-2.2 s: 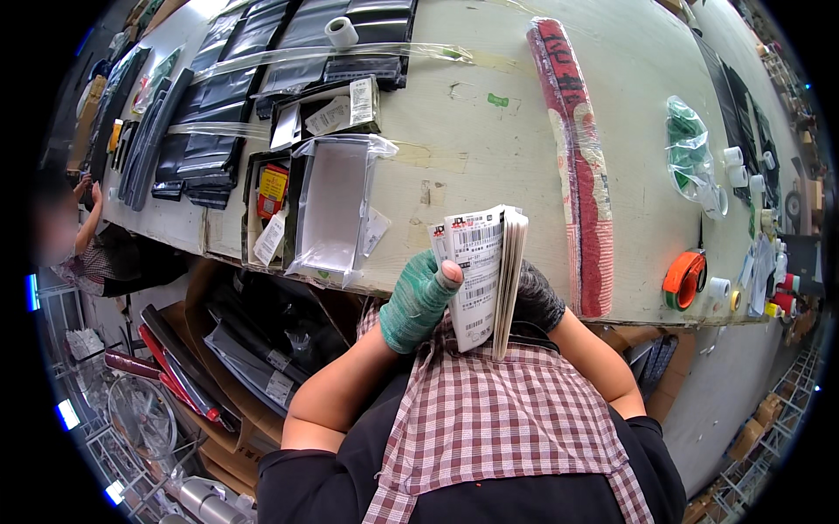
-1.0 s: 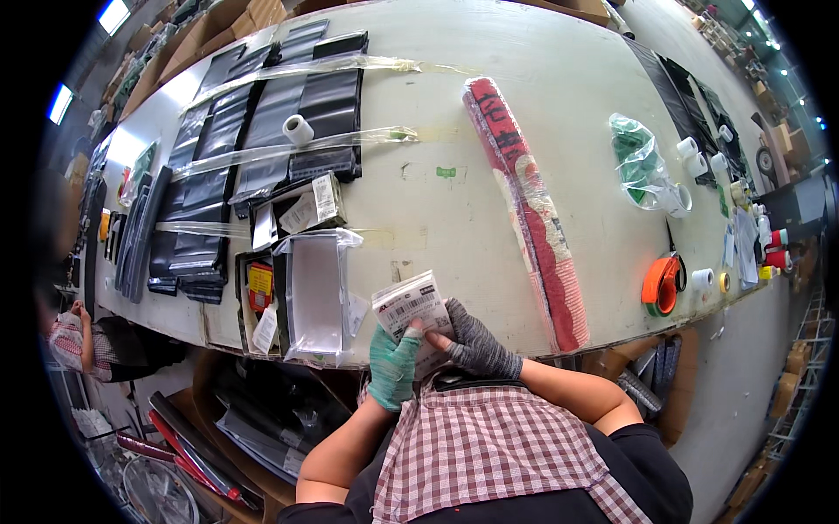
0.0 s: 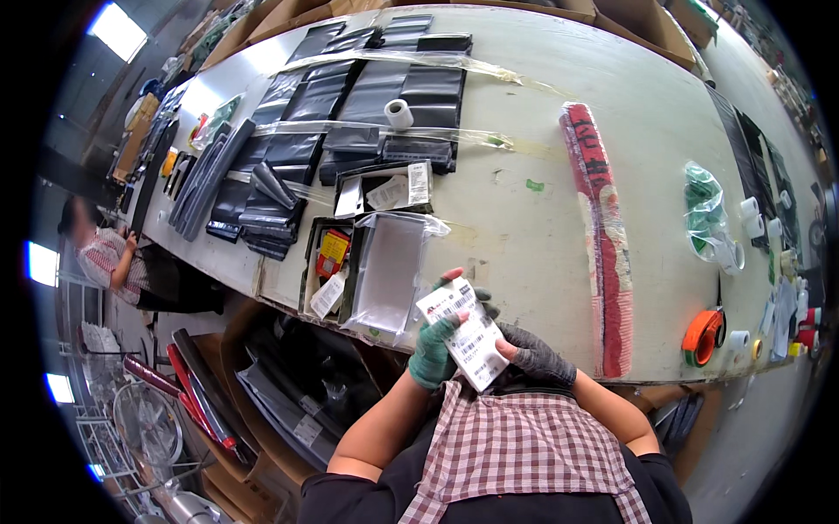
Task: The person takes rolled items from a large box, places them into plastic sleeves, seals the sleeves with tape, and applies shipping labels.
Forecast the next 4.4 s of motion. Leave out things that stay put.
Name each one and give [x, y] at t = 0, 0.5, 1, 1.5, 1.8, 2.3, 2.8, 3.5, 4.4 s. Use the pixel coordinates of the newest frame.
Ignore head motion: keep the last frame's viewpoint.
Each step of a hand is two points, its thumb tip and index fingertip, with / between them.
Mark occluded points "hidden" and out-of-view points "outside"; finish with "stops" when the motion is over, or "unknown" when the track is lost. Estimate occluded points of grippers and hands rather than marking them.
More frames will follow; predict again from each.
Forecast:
stack of white shipping labels: [464, 333] [498, 296] [409, 277] [378, 284] [376, 285] [357, 275] [375, 269] [397, 264] [397, 266]
red patterned rolled mat: [604, 233] [604, 233] [604, 233] [630, 242] [623, 237] stops
left hand: [469, 316]/[462, 269] [468, 317]/[478, 306] [387, 284]/[390, 272] [354, 288]/[360, 281] [356, 290]/[361, 279] [347, 279]/[351, 269] [359, 274]/[364, 263] [387, 262]/[380, 253] [362, 268]/[353, 255]
right hand: [495, 343]/[480, 337] [504, 324]/[501, 310] [552, 326]/[575, 279] [642, 319]/[643, 273] [642, 316]/[645, 274] [629, 317]/[641, 276] [633, 311]/[639, 283] stops

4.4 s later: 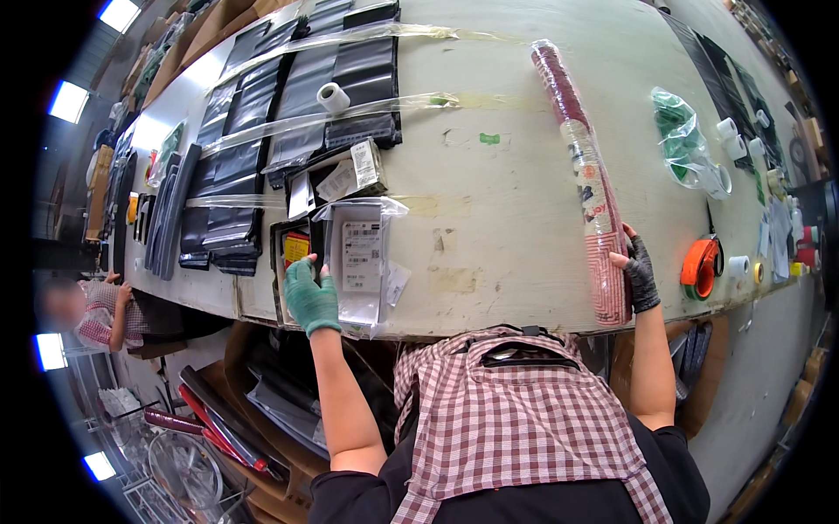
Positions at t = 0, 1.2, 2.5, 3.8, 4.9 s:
red patterned rolled mat: [590, 179] [602, 172] [622, 164] [793, 205] [757, 215]
left hand: [326, 267]/[313, 256] [311, 262]/[302, 254] [353, 288]/[351, 283] [518, 270]/[511, 269] [516, 289]/[511, 289]
right hand: [615, 255]/[620, 222] [627, 201]/[595, 201] [621, 250]/[651, 211] [780, 275]/[790, 246] [686, 270]/[682, 260]

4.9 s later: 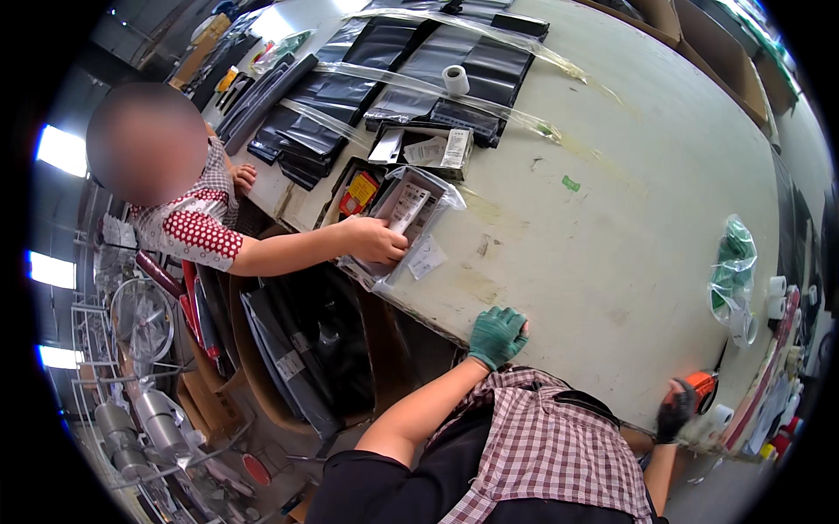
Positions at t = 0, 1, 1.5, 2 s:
left hand: [525, 324]/[521, 321] [532, 351]/[531, 343] [533, 350]/[528, 345] [549, 376]/[533, 369]
right hand: [676, 392]/[677, 380] [621, 404]/[636, 384] [620, 405]/[634, 384] [607, 387]/[624, 375]

